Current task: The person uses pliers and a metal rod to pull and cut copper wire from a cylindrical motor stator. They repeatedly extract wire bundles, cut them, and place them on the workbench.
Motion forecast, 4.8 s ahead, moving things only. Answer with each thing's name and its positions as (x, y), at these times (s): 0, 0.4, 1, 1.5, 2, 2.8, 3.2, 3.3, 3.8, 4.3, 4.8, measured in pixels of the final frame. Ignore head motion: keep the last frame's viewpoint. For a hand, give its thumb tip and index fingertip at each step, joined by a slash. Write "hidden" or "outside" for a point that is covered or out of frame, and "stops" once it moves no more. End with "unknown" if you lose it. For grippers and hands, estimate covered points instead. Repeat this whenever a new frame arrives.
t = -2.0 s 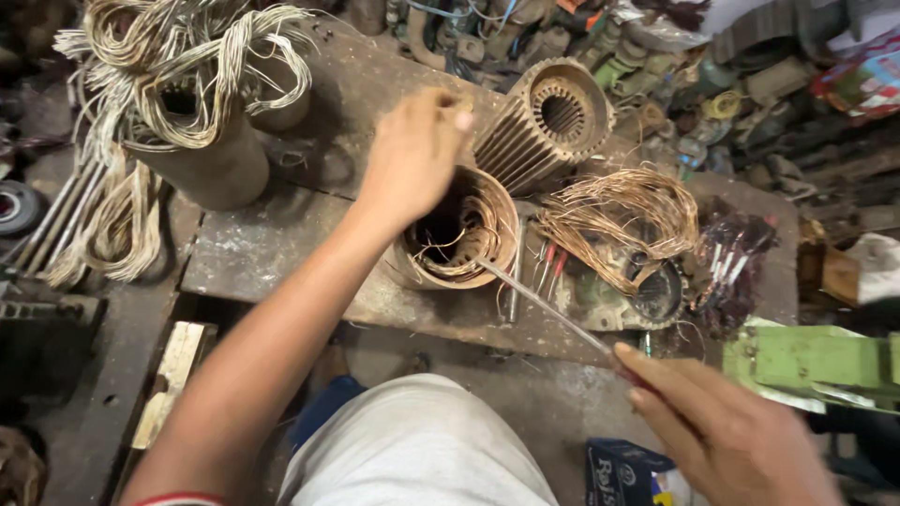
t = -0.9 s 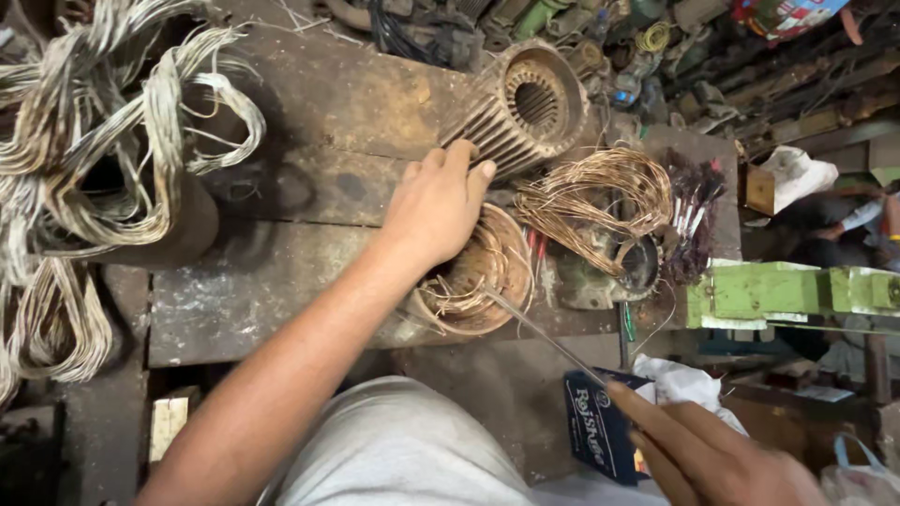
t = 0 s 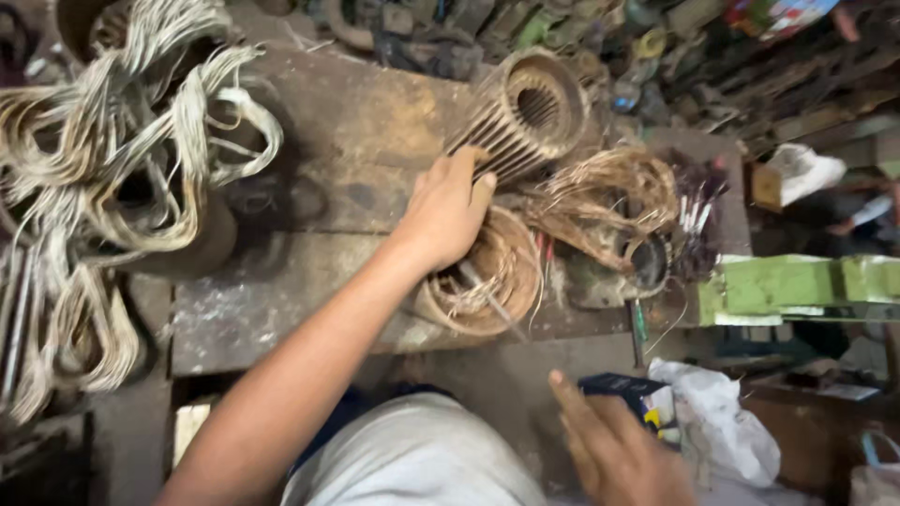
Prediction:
long metal rod with dark red handle (screwdriver): (519, 332) (564, 337) (514, 328) (535, 341) (557, 282) stops
red-handled pliers: hidden hidden hidden (543, 245) (533, 259) outside outside outside (540, 309) (596, 356) outside
smooth cylindrical motor stator: (475, 277) (472, 265) (472, 271) (473, 267) (485, 266) (481, 289) (467, 270) (461, 268) (439, 269) (458, 263) (481, 288)
copper winding bundle with cut ends: (471, 288) (470, 278) (465, 307) (427, 298) (442, 288) (497, 253) (481, 246) (473, 246) (475, 260) (468, 252) (478, 253)
left hand: (485, 170)/(478, 147) (479, 168)/(468, 143) (472, 156)/(451, 126) (476, 157)/(453, 121) (541, 232)/(473, 194) (490, 231)/(457, 224) (498, 264)/(480, 254) (500, 267)/(477, 265) (516, 292)/(483, 297) (485, 271)/(466, 277) (542, 242)/(498, 252)
right hand: (573, 421)/(563, 380) (644, 431)/(607, 359) (500, 373)/(518, 348) (521, 359)/(534, 343) (474, 272)/(482, 245) (597, 345)/(557, 342) (553, 354)/(520, 342) (549, 342)/(525, 346) (518, 317)/(521, 318) (516, 353)/(508, 331) (593, 363)/(515, 344)

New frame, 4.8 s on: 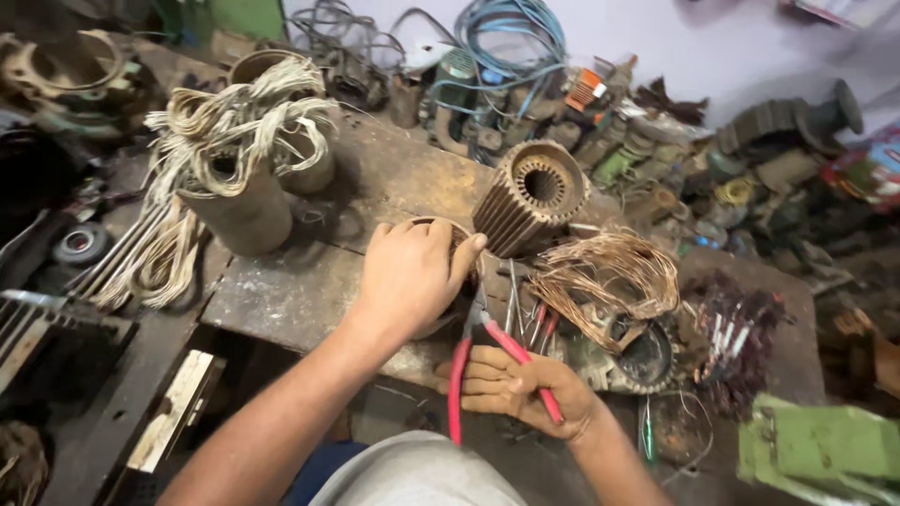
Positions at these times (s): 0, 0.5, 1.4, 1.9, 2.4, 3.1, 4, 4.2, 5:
red-handled pliers: (484, 342) (522, 366) (468, 290) (418, 234) (463, 271) (499, 355) (499, 314) (474, 347) hidden
smooth cylindrical motor stator: (427, 280) (429, 282) (423, 273) (415, 239) (414, 250) (428, 279) (426, 284) (414, 282) (421, 249)
copper winding bundle with cut ends: (450, 270) (455, 267) (449, 270) (462, 266) (441, 239) (463, 269) (451, 268) (448, 270) (489, 255)
left hand: (477, 244)/(446, 250) (484, 262)/(443, 266) (456, 290)/(433, 273) (439, 274)/(419, 276) (426, 240)/(417, 239) (491, 276)/(448, 278) (462, 240)/(445, 252) (468, 222)/(459, 230) (494, 256)/(491, 252)
right hand: (519, 391)/(460, 361) (492, 361)/(465, 374) (514, 340)/(527, 354) (463, 310)/(461, 297) (507, 366)/(486, 335) (480, 353)/(473, 364) (490, 322)/(496, 319) (491, 368)/(455, 355) unknown

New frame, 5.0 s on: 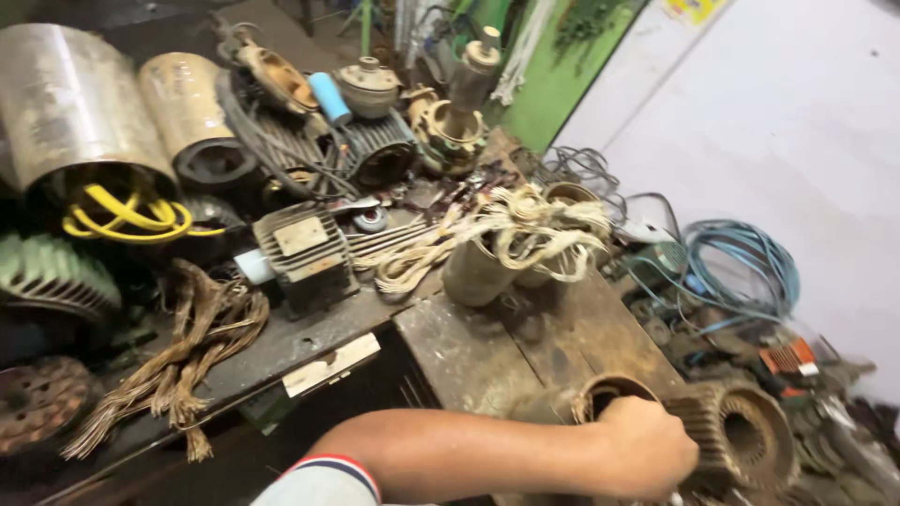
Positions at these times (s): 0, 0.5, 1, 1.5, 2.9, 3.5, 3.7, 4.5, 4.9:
smooth cylindrical motor stator: (584, 415) (585, 418) (621, 391) (625, 417) (643, 443) (651, 414) (640, 433) (632, 452) (632, 462)
copper winding bundle with cut ends: (646, 471) (658, 475) (655, 464) (675, 408) (668, 439) (645, 425) (645, 440) (650, 445) (619, 438)
left hand: (655, 477)/(650, 469) outside (641, 481)/(629, 470) (663, 444)/(639, 442) (619, 462)/(626, 432) (604, 453)/(626, 436) (613, 459)/(618, 433) (590, 471)/(599, 442) (570, 450)/(601, 430)

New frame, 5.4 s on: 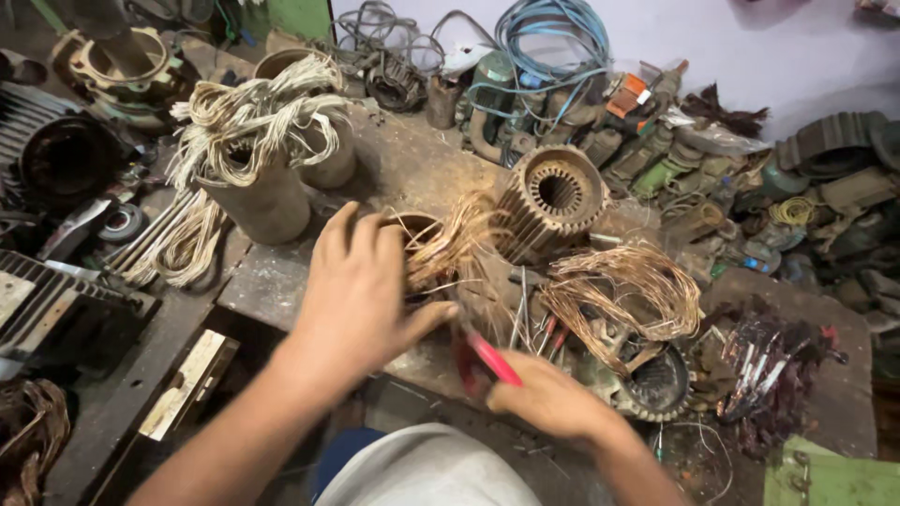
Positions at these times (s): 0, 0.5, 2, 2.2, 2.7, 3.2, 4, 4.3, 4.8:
red-handled pliers: (477, 346) (559, 365) (597, 392) (605, 403) (594, 407) (536, 382) (524, 369) (532, 359) (515, 350)
smooth cylindrical motor stator: (415, 274) (435, 292) (435, 292) (435, 292) (435, 292) (435, 292) (389, 279) (405, 285) (400, 285)
copper winding bundle with cut ends: (453, 250) (452, 268) (406, 177) (435, 196) (403, 126) (473, 194) (459, 267) (459, 267) (463, 281)
left hand: (447, 312)/(393, 232) (463, 304)/(440, 276) (384, 203)/(347, 127) (390, 233)/(349, 153) (473, 119)/(436, 78) (512, 198)/(513, 151) (473, 271)/(486, 204) (445, 247)/(435, 215) (457, 262)/(467, 230)
right hand: (497, 403)/(485, 375) (561, 435)/(529, 397) (574, 443)/(558, 413) (577, 445)/(566, 414) (565, 427)/(562, 414) (525, 453)/(523, 429) (521, 429)/(513, 375) (541, 430)/(528, 363) (534, 396)/(516, 354)

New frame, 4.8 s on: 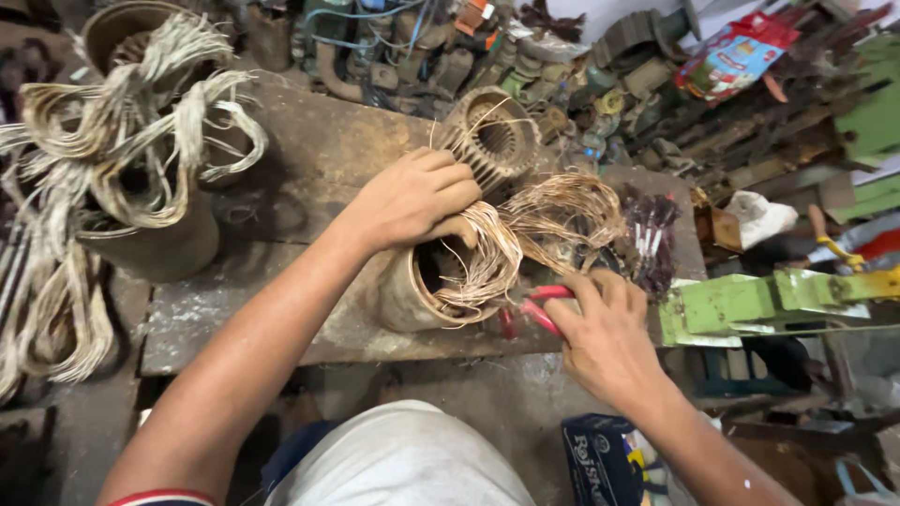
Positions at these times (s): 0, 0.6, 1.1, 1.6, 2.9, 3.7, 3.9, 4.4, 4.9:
red-handled pliers: (540, 302) (529, 315) (543, 314) (501, 351) (528, 326) (527, 332) (527, 333) (567, 302) (533, 329)
smooth cylindrical motor stator: (433, 281) (434, 285) (452, 267) (457, 282) (447, 278) (448, 262) (453, 273) (447, 276) (442, 274)
copper winding bundle with cut ends: (482, 256) (487, 261) (488, 260) (475, 273) (487, 251) (492, 275) (485, 266) (487, 252) (484, 252)
left hand: (472, 239)/(468, 203) (482, 240)/(462, 204) (484, 237)/(449, 210) (479, 245)/(448, 226) (482, 204)/(438, 207) (479, 204)/(440, 201) (475, 205)/(432, 212) (487, 201)/(438, 201) (493, 201)/(447, 197)
right hand: (569, 335)/(545, 306) (556, 331)/(558, 303) (546, 327)/(538, 310) (494, 358)/(481, 360) (560, 352)/(548, 294) (523, 343)/(516, 330) (524, 335)/(517, 326) (584, 338)/(564, 282) (557, 354)/(546, 330)

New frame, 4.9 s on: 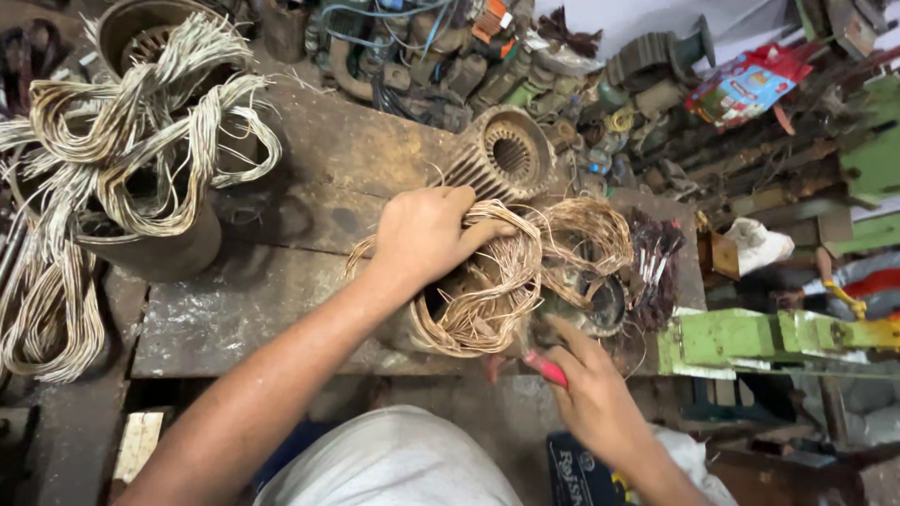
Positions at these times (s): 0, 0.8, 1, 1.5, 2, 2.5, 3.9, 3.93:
red-handled pliers: (533, 358) (552, 361) (538, 344) (530, 354) (484, 368) (509, 362) (520, 382) (520, 383)
smooth cylindrical motor stator: (453, 304) (448, 305) (450, 307) (453, 303) (432, 292) (434, 312) (431, 305) (433, 303)
left hand: (510, 231)/(461, 220) (513, 234)/(462, 223) (514, 235)/(463, 223) (514, 229)/(462, 224) (493, 236)/(438, 221) (518, 242)/(462, 232) (503, 219)/(461, 214) (503, 217)/(458, 215)
right hand: (555, 385)/(546, 360) (547, 412)/(542, 369) (527, 384)/(529, 350) (564, 394)/(558, 367) (463, 394)/(455, 364) (518, 392)/(505, 355) (525, 413)/(515, 407) (518, 418)/(513, 405)

